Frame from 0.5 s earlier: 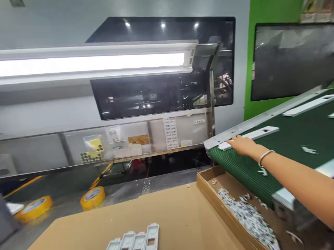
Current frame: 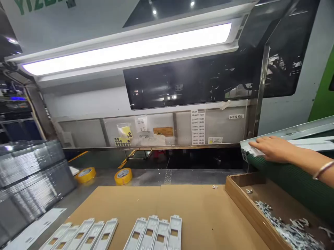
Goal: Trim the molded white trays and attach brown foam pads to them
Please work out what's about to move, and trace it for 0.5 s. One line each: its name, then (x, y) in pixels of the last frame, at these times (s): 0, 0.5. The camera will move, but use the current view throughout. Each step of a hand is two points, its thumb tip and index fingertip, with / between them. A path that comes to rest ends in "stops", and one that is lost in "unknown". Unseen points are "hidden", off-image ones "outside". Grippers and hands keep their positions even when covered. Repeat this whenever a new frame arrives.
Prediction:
white molded tray: (297, 145) outside
right hand: (246, 144)/(253, 146) outside

